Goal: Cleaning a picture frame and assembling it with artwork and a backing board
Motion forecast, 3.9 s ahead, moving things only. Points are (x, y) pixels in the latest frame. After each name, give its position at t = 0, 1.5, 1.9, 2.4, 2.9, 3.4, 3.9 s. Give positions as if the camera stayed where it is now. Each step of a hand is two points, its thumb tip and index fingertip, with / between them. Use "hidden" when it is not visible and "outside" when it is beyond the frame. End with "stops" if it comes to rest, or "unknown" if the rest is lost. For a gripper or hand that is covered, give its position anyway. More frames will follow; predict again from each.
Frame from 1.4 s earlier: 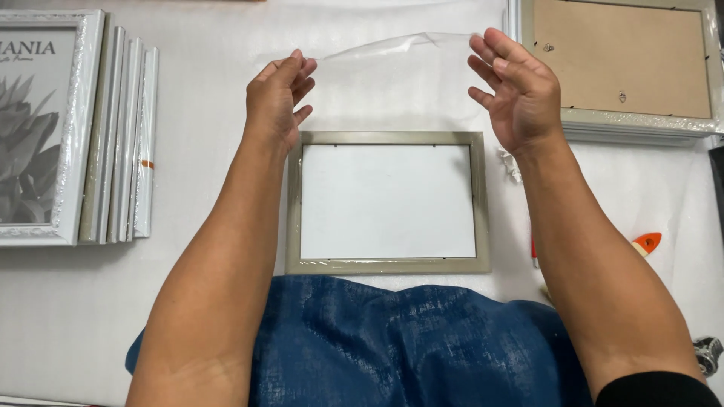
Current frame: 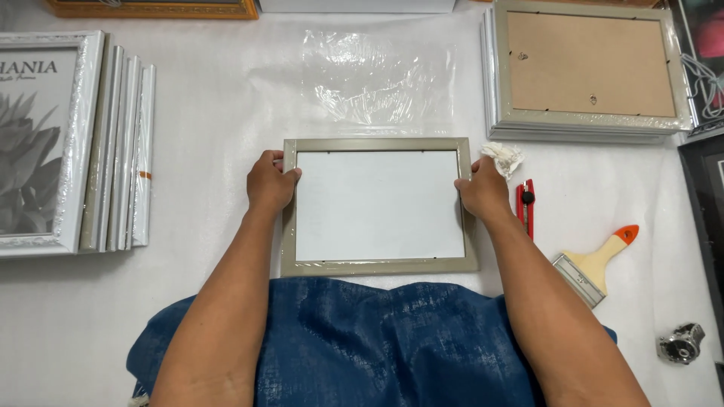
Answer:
white paper sheet: (379, 205) (370, 213) (372, 214) (371, 214) (373, 213) (374, 211) (358, 214)
left hand: (296, 173)/(282, 159) (329, 246)/(295, 205) (334, 249)/(296, 204) (334, 233)/(302, 202) (322, 186)/(301, 175) (303, 177)/(300, 171) (291, 184)/(288, 182)
right hand: (457, 182)/(474, 172) (416, 237)/(443, 203) (391, 230)/(404, 204) (385, 264)/(388, 202) (385, 265)/(389, 205) (404, 226)/(429, 180) (419, 190)/(444, 168)

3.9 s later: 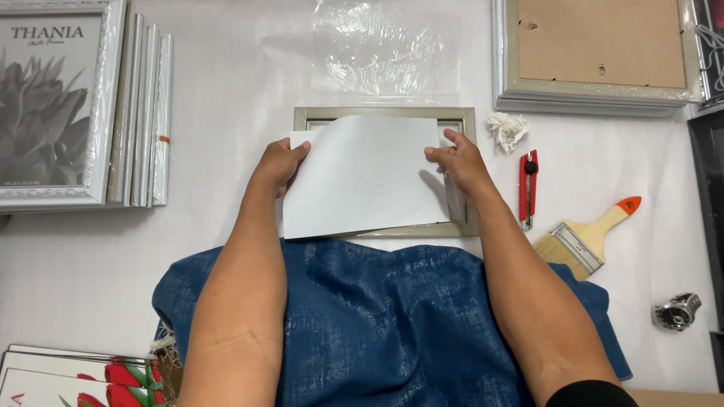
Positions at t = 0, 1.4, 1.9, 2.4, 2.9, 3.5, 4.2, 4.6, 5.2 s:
white paper sheet: (366, 175) (430, 212) (541, 329) outside outside outside outside outside outside
left hand: (304, 147)/(300, 148) (365, 196)/(354, 189) (506, 270)/(481, 259) (658, 384)/(625, 354) outside outside outside outside outside
right hand: (425, 151)/(449, 133) (554, 212)/(548, 205) (682, 400)/(657, 384) outside outside outside outside outside outside

